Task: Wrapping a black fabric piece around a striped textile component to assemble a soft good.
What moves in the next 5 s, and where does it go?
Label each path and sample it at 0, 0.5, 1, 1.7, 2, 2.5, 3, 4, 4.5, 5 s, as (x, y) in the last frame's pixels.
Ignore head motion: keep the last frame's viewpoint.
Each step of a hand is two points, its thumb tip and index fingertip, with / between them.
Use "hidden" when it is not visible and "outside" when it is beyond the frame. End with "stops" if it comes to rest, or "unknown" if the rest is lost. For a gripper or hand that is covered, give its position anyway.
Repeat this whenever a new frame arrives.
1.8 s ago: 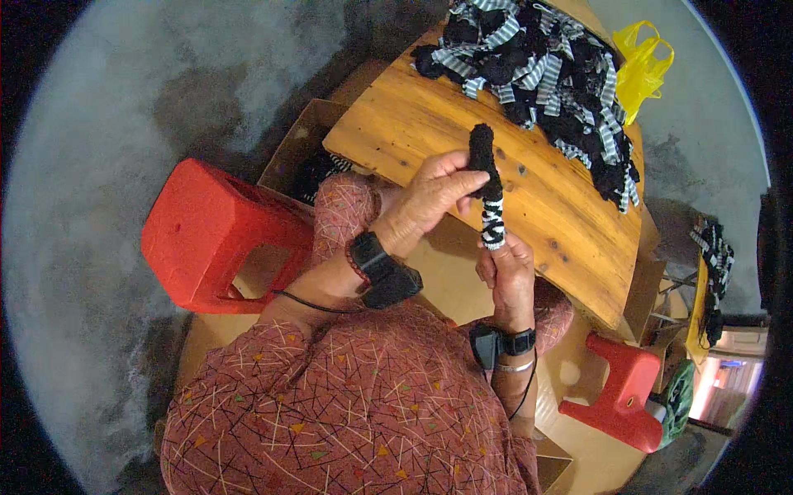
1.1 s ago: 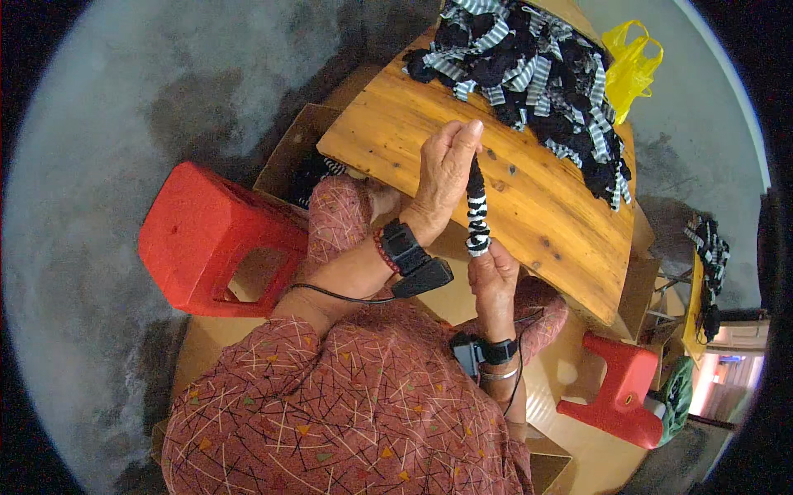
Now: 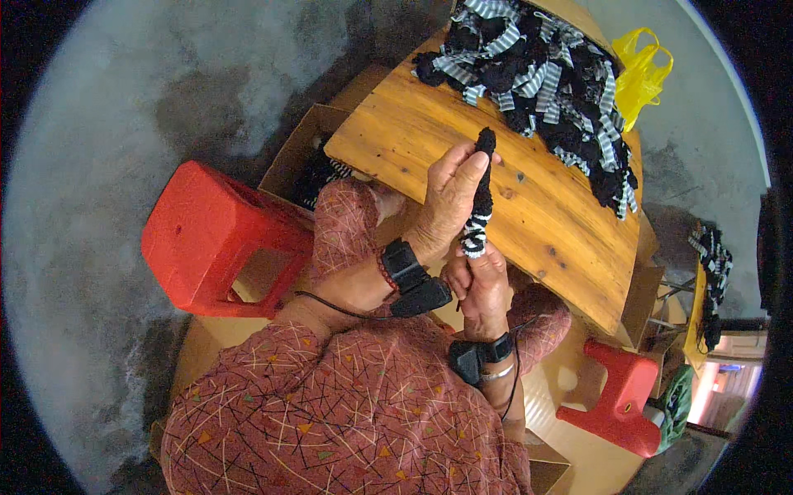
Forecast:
black-and-white striped fabric leg with black shoe: (482, 198) (468, 200) (465, 194) (467, 199) (466, 193) (458, 190) (471, 194) (482, 206) (483, 206) (476, 207)
left hand: (483, 157)/(490, 153) (450, 139)/(469, 156) (456, 146)/(470, 161) (451, 140)/(475, 150) (460, 147)/(477, 159) (442, 131)/(458, 146) (475, 157)/(478, 174) (481, 140)/(489, 158) (484, 151)/(493, 171) (471, 148)/(482, 159)
right hand: (474, 244)/(459, 246) (478, 251)/(466, 260) (471, 240)/(458, 250) (469, 249)/(457, 257) (469, 245)/(455, 252) (477, 246)/(464, 255) (476, 241)/(460, 248) (488, 255)/(478, 264) (484, 249)/(470, 261) (485, 260)/(475, 272)

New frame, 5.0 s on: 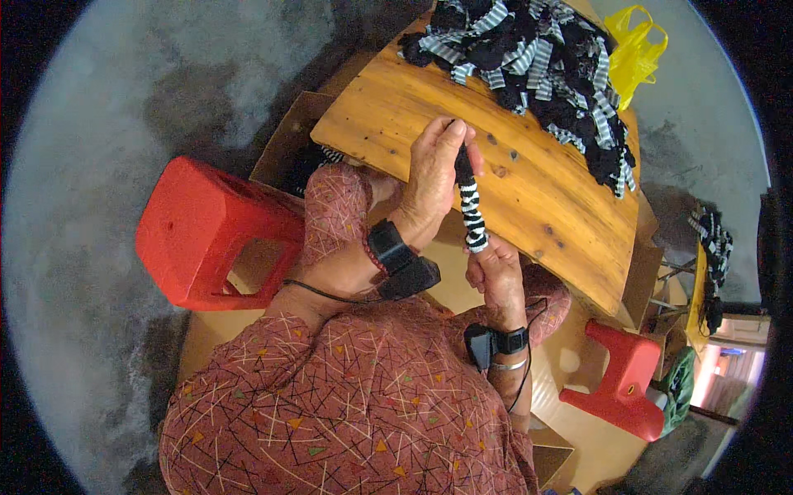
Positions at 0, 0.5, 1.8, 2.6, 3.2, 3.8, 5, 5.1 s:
black-and-white striped fabric leg with black shoe: (467, 186) (481, 181) (464, 195) (458, 182) (459, 182) (442, 171) (434, 232) (424, 225)
left hand: (458, 124)/(471, 136) (482, 133)/(490, 147) (463, 134)/(471, 146) (444, 121)/(465, 140) (447, 125)/(461, 142) (409, 112)/(441, 125) (470, 180)/(459, 193) (476, 202)/(466, 209)
right hand: (479, 240)/(469, 253) (483, 231)/(469, 244) (468, 235)/(458, 245) (469, 232)/(456, 245) (469, 228)/(460, 238) (457, 222)/(446, 235) (485, 265)/(481, 270) (463, 260)/(458, 267)

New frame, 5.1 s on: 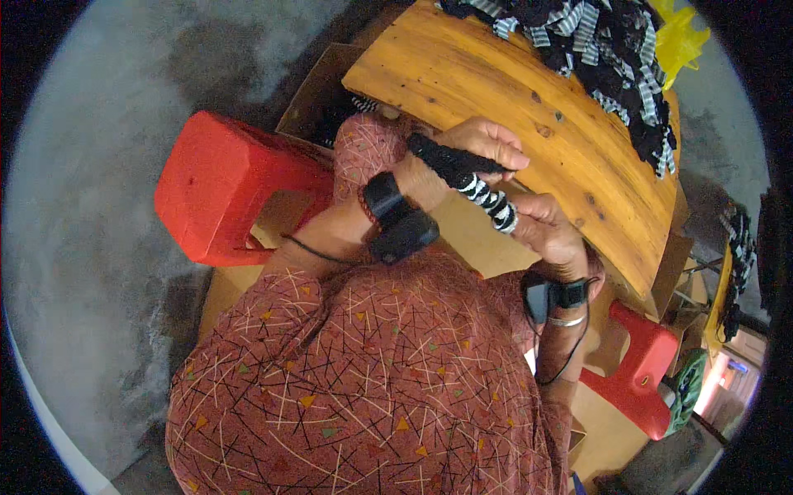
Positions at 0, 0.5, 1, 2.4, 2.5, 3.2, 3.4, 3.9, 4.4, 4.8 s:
black-and-white striped fabric leg with black shoe: (466, 179) (498, 159) (499, 145) (515, 129) (515, 129) (510, 130) (522, 136) (509, 125) (506, 128) (524, 125)
left hand: (523, 158)/(511, 166) (463, 80)/(484, 67) (503, 100)/(505, 101) (509, 71)/(517, 94) (510, 72)/(518, 97) (502, 74)/(509, 94) (521, 87)/(527, 108) (497, 69)/(513, 87) (491, 75)/(505, 87) (520, 93)/(525, 101)
right hand: (505, 221)/(499, 228) (520, 213)/(503, 231) (521, 199)/(513, 202) (529, 198)/(533, 190) (531, 198)/(536, 189) (523, 201)/(521, 203) (525, 199)/(517, 204) (517, 194)/(505, 197) (517, 199)/(512, 196) (538, 195)/(520, 200)

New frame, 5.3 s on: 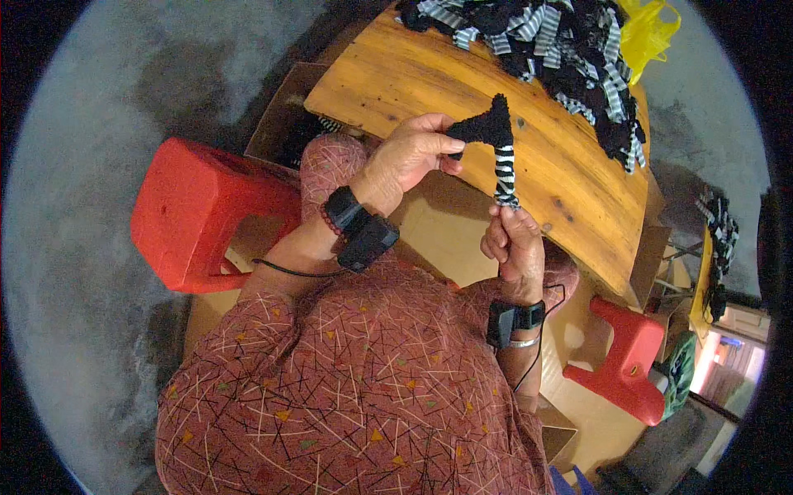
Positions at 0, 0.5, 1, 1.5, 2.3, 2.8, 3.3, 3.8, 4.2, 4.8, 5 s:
black-and-white striped fabric leg with black shoe: (502, 146) (507, 146) (475, 159) (470, 148) (469, 153) (493, 139) (474, 149) (469, 147) (469, 144) (464, 141) (452, 144)
left hand: (460, 141)/(466, 130) (426, 96)/(424, 84) (464, 121)/(468, 123) (458, 113)/(460, 119) (476, 118)/(474, 120) (436, 93)/(432, 79) (467, 125)/(471, 117) (457, 120)/(464, 115) (470, 126)/(476, 126) (439, 94)/(443, 100) (434, 97)/(438, 99)
right hand: (509, 208)/(494, 212) (509, 211)/(496, 212) (488, 218)/(479, 221) (482, 206)/(474, 209) (479, 208)/(466, 215) (496, 198)/(494, 199) (485, 203)/(488, 199) (476, 204)/(477, 202) (475, 199)/(474, 198) (484, 195)/(488, 189) (482, 196)/(482, 188)

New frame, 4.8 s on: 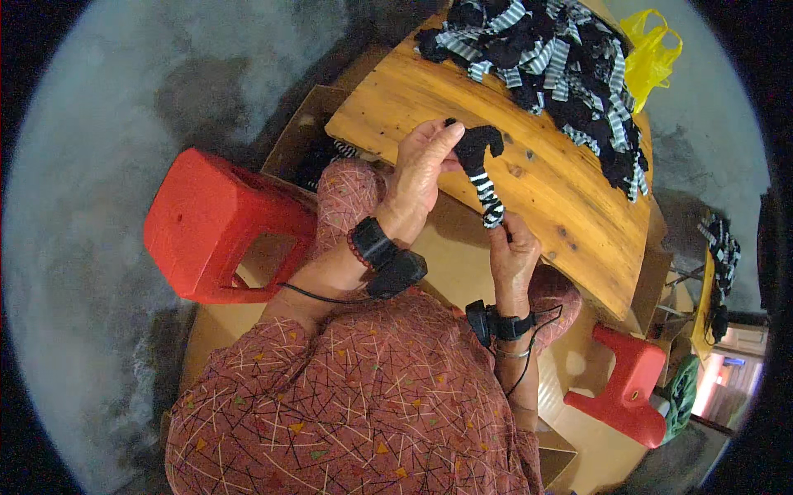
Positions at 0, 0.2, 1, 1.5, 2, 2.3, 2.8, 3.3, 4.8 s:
black-and-white striped fabric leg with black shoe: (477, 172) (465, 175) (455, 178) (451, 180) (447, 177) (452, 171) (456, 174) (438, 169) hidden
left hand: (456, 127)/(459, 132) (450, 129)/(454, 131) (441, 133)/(448, 134) (426, 124)/(441, 135) (428, 130)/(445, 136) (453, 158)/(456, 153) (458, 169)/(460, 164) (429, 142)/(434, 136) (275, 128)/(306, 102)
right hand: (494, 224)/(497, 218) (492, 225)/(492, 217) (468, 227)/(464, 225) (465, 227)/(462, 223) (457, 223)/(451, 228) (465, 218)/(460, 226) (471, 223)/(467, 222) (472, 228)/(477, 229) (463, 249)/(467, 248)

